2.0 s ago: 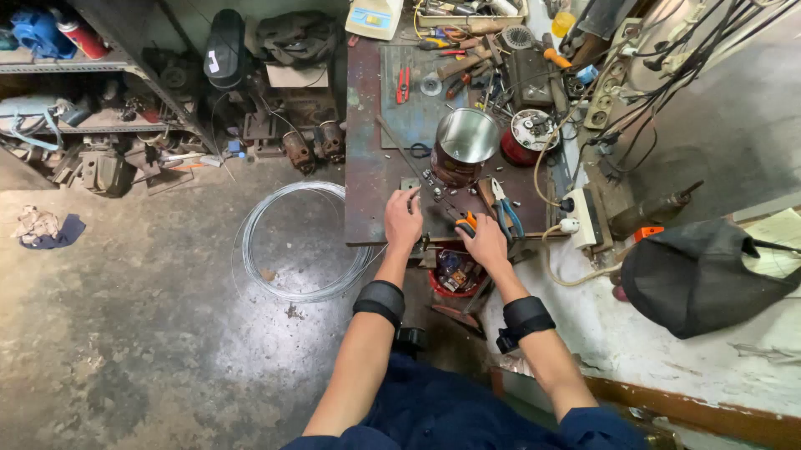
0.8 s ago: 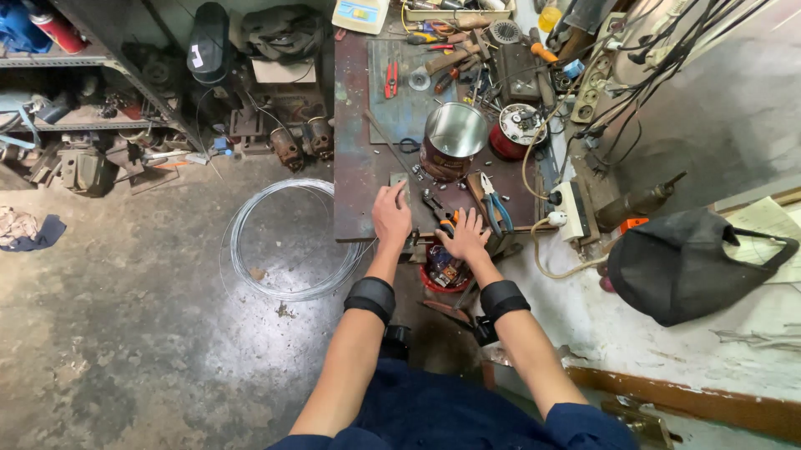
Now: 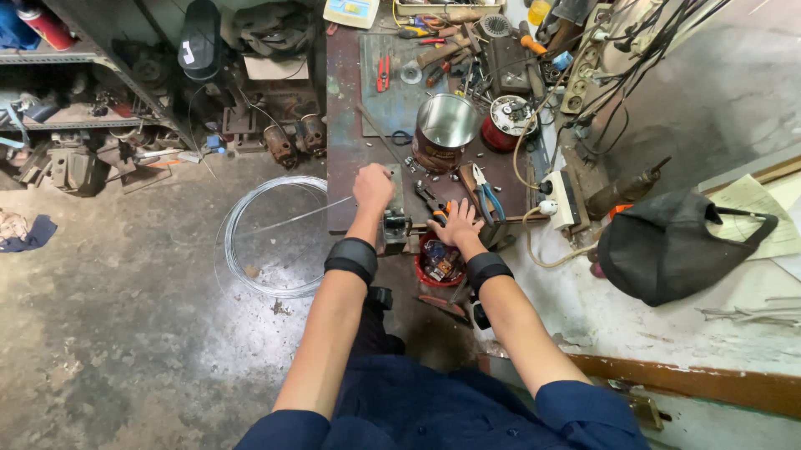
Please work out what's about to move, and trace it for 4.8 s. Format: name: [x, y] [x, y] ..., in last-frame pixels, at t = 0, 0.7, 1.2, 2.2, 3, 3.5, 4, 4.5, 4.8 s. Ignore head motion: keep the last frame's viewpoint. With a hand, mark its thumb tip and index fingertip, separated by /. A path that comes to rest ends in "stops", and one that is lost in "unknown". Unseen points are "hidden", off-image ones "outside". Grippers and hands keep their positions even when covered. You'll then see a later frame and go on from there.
orange and black pliers: [433, 207] [432, 201] [435, 203] hidden hidden [467, 224] [440, 209] stops
straight length of wire: [290, 220] [284, 203] [280, 199] [268, 180] stops
left hand: [386, 182]/[388, 175] [387, 169]/[386, 159] [415, 186]/[408, 173] [405, 181]/[401, 172] [410, 172]/[407, 168] [422, 187]/[421, 177] stops
right hand: [427, 222]/[455, 198] [426, 219]/[454, 194] [427, 218]/[456, 194] [424, 189]/[419, 177] [422, 176]/[428, 163] [423, 188]/[426, 173] [448, 207]/[455, 196] [443, 230]/[452, 214] [444, 235]/[452, 213]

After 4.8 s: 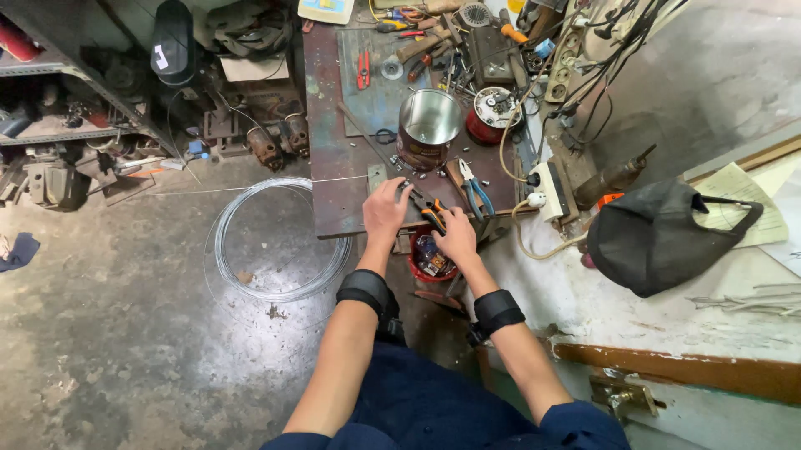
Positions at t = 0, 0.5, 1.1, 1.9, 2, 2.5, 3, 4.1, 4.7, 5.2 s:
blue-handled pliers: [472, 186] [472, 186] [472, 186] [473, 187] [472, 186] [457, 194] [439, 197] stops
right hand: [434, 234]/[441, 212] [441, 210]/[449, 202] [442, 219]/[452, 209] [461, 205]/[478, 192] [464, 204]/[478, 189] [457, 210]/[465, 201] [439, 216]/[442, 201] [430, 211]/[442, 184] [426, 211]/[441, 186] [439, 212]/[443, 194]

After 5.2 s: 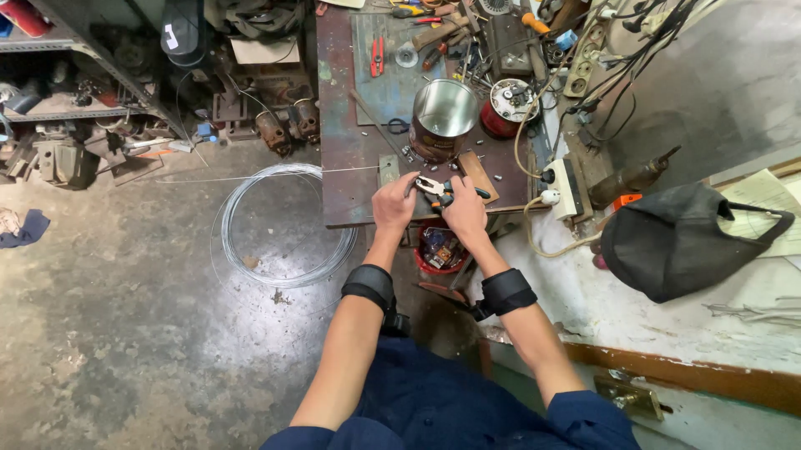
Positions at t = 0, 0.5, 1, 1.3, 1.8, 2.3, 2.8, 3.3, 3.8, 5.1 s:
blue-handled pliers: [446, 190] [447, 190] [447, 190] [444, 190] [473, 192] [480, 191] stops
left hand: [413, 188]/[416, 172] [412, 187]/[413, 171] [414, 187]/[415, 172] [414, 185]/[412, 173] [422, 180]/[415, 173] [416, 182]/[412, 169] [420, 182]/[410, 176] [416, 181]/[402, 157] [411, 186]/[403, 155] [421, 185]/[421, 173]
right hand: [447, 204]/[452, 186] [447, 207]/[452, 182] [447, 204]/[453, 182] [443, 202]/[450, 186] [465, 204]/[483, 180] [472, 205]/[491, 187] [469, 196]/[499, 189] [454, 195]/[471, 177] [413, 182]/[414, 177] [428, 181]/[426, 174]

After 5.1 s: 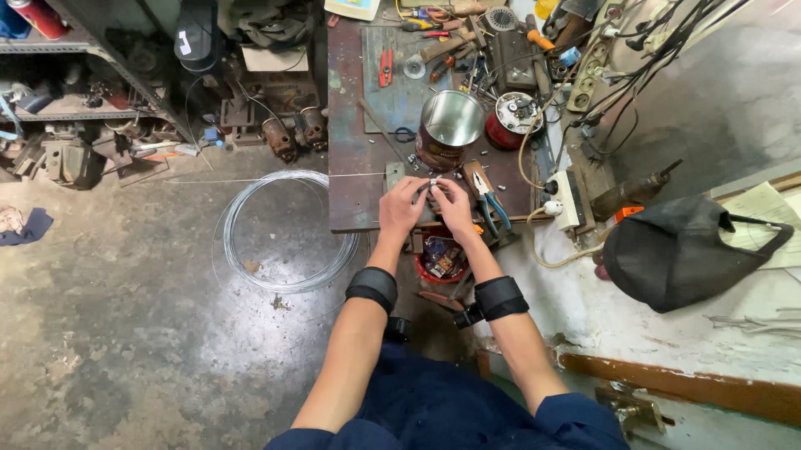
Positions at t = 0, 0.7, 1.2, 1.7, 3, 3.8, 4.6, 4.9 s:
orange and black pliers: [476, 229] [476, 229] [476, 229] hidden [448, 209] stops
blue-handled pliers: [487, 198] [487, 198] [487, 198] [487, 198] [487, 198] [485, 191] [448, 214] [448, 216]
small silver metal piece: [433, 181] [426, 181] [431, 186] [433, 182] [426, 184] [423, 181] [426, 191] [427, 196]
right hand: [433, 188]/[432, 181] [424, 203]/[425, 173] [433, 186]/[432, 179] [438, 186]/[430, 176] [445, 225]/[458, 208] [479, 201]/[479, 200] [453, 231]/[445, 221] [457, 232]/[447, 220]

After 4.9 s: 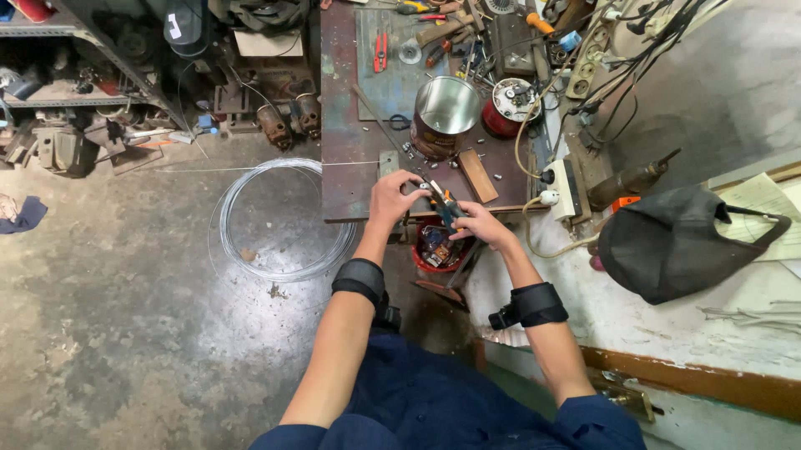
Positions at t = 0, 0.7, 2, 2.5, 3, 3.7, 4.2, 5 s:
right hand: [454, 223]/[443, 211] [460, 229]/[450, 222] [454, 233]/[444, 219] [447, 241]/[445, 226] [448, 241]/[445, 231] [437, 234]/[428, 228] [441, 230]/[423, 229] [439, 233]/[421, 228]

